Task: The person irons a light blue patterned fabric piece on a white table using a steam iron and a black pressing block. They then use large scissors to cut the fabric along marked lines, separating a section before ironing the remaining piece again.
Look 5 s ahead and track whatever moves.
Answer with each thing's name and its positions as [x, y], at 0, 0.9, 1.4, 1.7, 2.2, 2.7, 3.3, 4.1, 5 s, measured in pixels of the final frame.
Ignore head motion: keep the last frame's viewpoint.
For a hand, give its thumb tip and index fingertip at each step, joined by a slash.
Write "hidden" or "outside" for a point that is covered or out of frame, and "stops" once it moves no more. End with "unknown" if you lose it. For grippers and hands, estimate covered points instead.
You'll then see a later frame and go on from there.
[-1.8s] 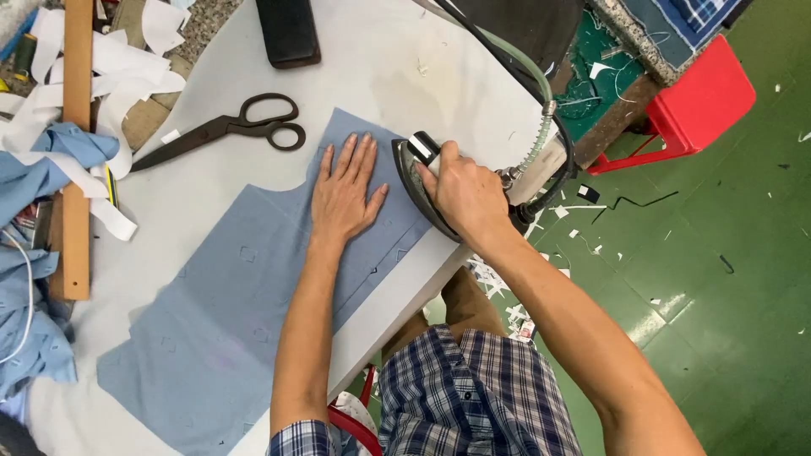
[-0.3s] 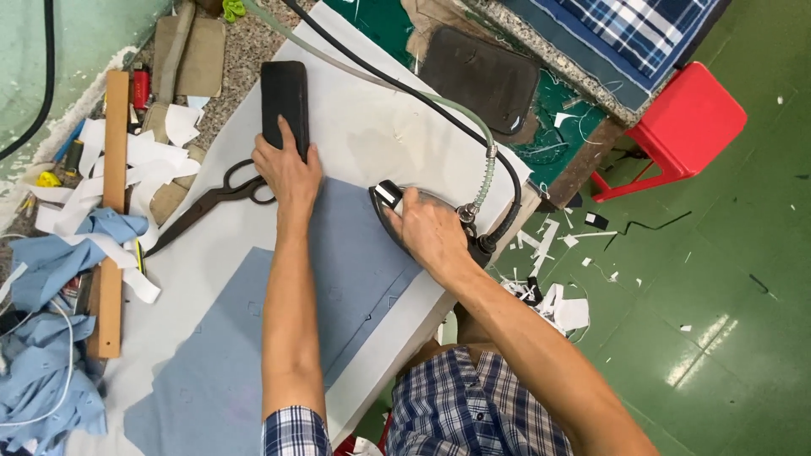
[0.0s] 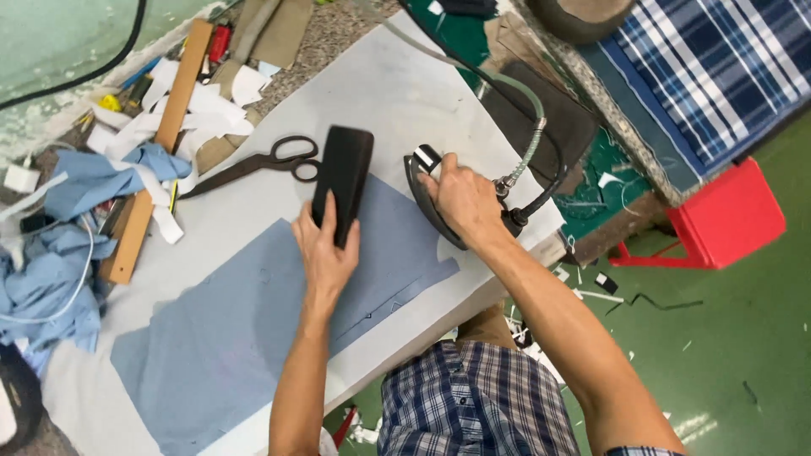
steam iron: [450, 196] [440, 148] [451, 161] [448, 251] [401, 325] [368, 329] [375, 362] [327, 382] [344, 367]
black pressing block: [342, 181] [445, 240] [455, 238] stops
left hand: [357, 223]/[333, 191] [499, 258]/[453, 251] [469, 301]/[434, 278] [390, 336]/[357, 325] [335, 376]/[300, 369] [333, 373]/[298, 368] [282, 404]/[250, 402] [275, 407]/[246, 402] [269, 408]/[244, 400]
right hand: [420, 178]/[447, 177] [477, 195]/[453, 129] [426, 153]/[435, 119] [460, 266]/[454, 222] [400, 356]/[398, 320] [362, 350]/[370, 319] [368, 385]/[376, 351] [307, 401]/[323, 368] [321, 396]/[336, 373]

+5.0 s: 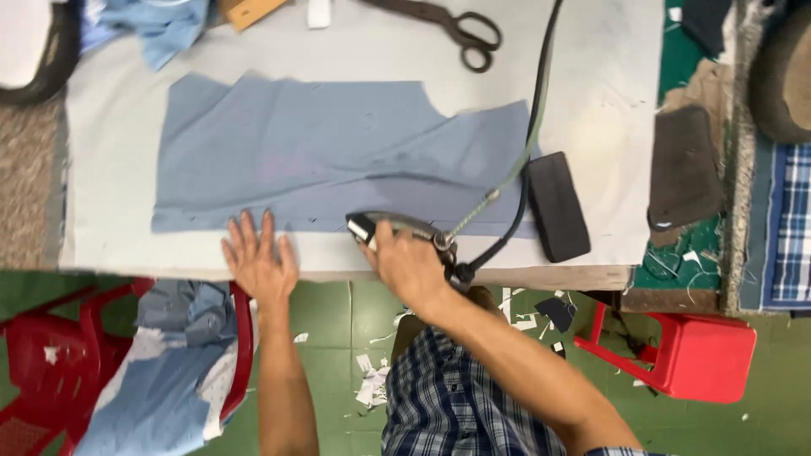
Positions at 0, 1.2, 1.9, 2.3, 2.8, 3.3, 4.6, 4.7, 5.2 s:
steam iron: [399, 241] [458, 246] [463, 235] [458, 239] [451, 223] [451, 203] [459, 160] [485, 152] [449, 243]
black pressing block: [558, 206] [558, 206] [558, 206] [558, 206] [558, 206] [558, 206] [468, 252] [414, 240] [332, 216]
left hand: [285, 235]/[269, 212] [282, 235]/[268, 210] [296, 240]/[278, 212] [389, 244]/[369, 213] [384, 241]/[362, 210] [496, 314]/[491, 299] [468, 275]/[494, 252] [409, 267]/[435, 242] [339, 242]/[359, 211]
right hand: [363, 251]/[387, 242] [428, 261]/[451, 242] [446, 268]/[454, 230] [444, 260]/[450, 222] [428, 239]/[449, 221] [424, 215]/[446, 199] [428, 174]/[442, 155] [443, 165]/[466, 147] [424, 241]/[444, 229]

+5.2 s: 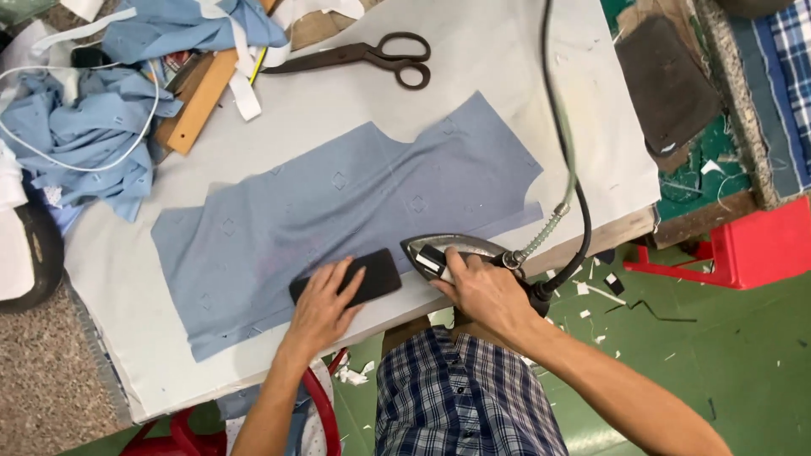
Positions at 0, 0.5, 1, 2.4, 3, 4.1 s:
steam iron: [464, 265] [487, 206] [513, 183] [559, 82] stops
black pressing block: [346, 282] [402, 250] [428, 244] outside stops
left hand: [362, 303]/[367, 270] [419, 272]/[424, 240] [447, 265]/[453, 232] [397, 284]/[370, 266] [333, 319]/[300, 305] [530, 266]/[502, 235]
right hand: [439, 282]/[453, 259] [464, 200]/[492, 198] [497, 169]/[523, 168] [599, 111]/[595, 74] [505, 261]/[506, 216] [554, 55]/[571, 55]

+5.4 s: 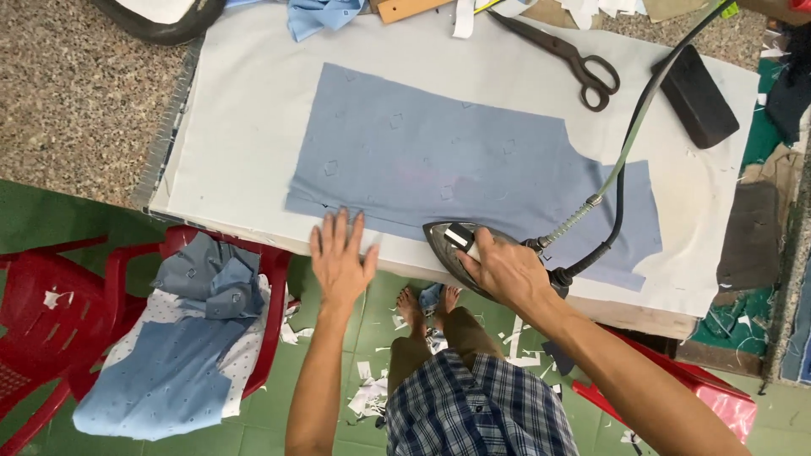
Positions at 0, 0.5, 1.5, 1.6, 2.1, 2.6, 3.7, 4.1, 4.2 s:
steam iron: [482, 256] [484, 261] [409, 249] [400, 243] [390, 236] [338, 224] [370, 228] [458, 232] [495, 232]
left hand: [376, 242]/[363, 215] [396, 266]/[377, 238] [335, 249]/[317, 214] [334, 247]/[318, 213] [303, 231]/[287, 200] [240, 224]/[212, 193] [329, 238]/[305, 198] [334, 235]/[310, 196] [346, 219]/[319, 174]
right hand: [461, 260]/[484, 250] [475, 286]/[483, 247] [378, 259]/[403, 242] [367, 247]/[395, 236] [359, 241]/[379, 215] [296, 232]/[328, 219] [330, 226]/[362, 220] [433, 222]/[457, 223] [469, 223]/[494, 221]

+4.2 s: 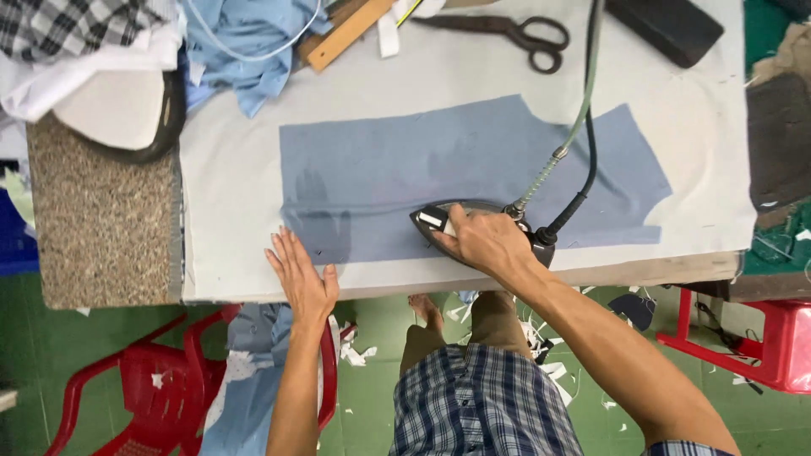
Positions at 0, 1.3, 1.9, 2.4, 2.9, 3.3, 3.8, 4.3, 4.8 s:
steam iron: [471, 233] [536, 223] [401, 274] [300, 255] [287, 175] [279, 125] [342, 194] [386, 267] [406, 238]
black pressing block: [667, 22] [759, 61] [216, 294] [276, 314] [334, 250] [326, 239] [270, 231] [282, 268] [316, 257]
left hand: [330, 264]/[294, 232] [781, 41]/outside [182, 294]/[222, 273] [290, 330]/[280, 305] [347, 270]/[347, 239] [345, 256]/[345, 226] [291, 239]/[274, 214] [298, 288]/[298, 259] [335, 273]/[339, 249]
right hand: [436, 237]/[463, 226] [517, 247]/[499, 227] [381, 285]/[396, 256] [272, 271]/[287, 242] [262, 189]/[280, 166] [243, 140]/[260, 117] [322, 223]/[330, 184] [348, 277]/[376, 256] [377, 247]/[400, 231]

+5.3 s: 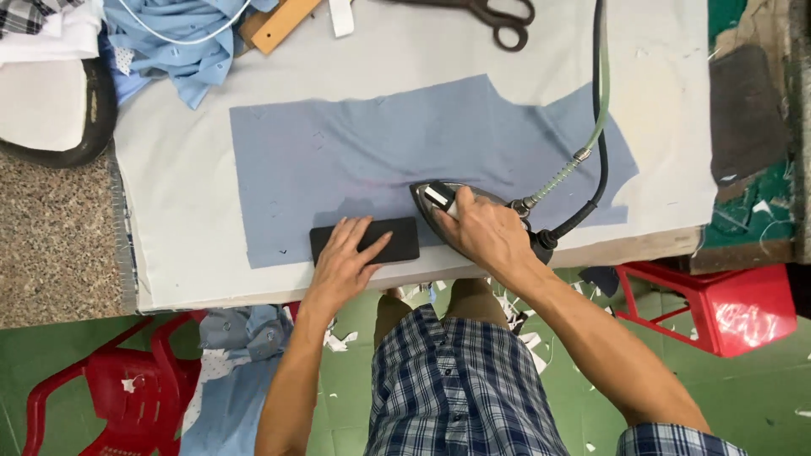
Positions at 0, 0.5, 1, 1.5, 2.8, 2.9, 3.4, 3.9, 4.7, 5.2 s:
steam iron: [469, 219] [555, 184] [545, 190] [452, 262] [465, 242] [464, 234] [485, 225] [510, 204] [594, 163] [473, 172]
black pressing block: [365, 242] [413, 184] [279, 199] [324, 266] [363, 245] [364, 242] [383, 237] [400, 233] [454, 164] [282, 152]
left hand: [381, 261]/[392, 236] [432, 207]/[437, 171] [304, 204]/[281, 177] [337, 287]/[348, 256] [382, 267]/[386, 236] [382, 264]/[387, 234] [398, 261]/[406, 231] [414, 256]/[421, 227] [469, 191]/[476, 157] [309, 154]/[280, 131]
right hand: [436, 218]/[465, 213] [567, 240]/[582, 192] [544, 203]/[561, 156] [417, 280]/[426, 253] [434, 244]/[461, 241] [437, 236]/[462, 237] [457, 218]/[485, 220] [485, 193]/[509, 196] [579, 147]/[606, 149] [442, 197]/[456, 167]

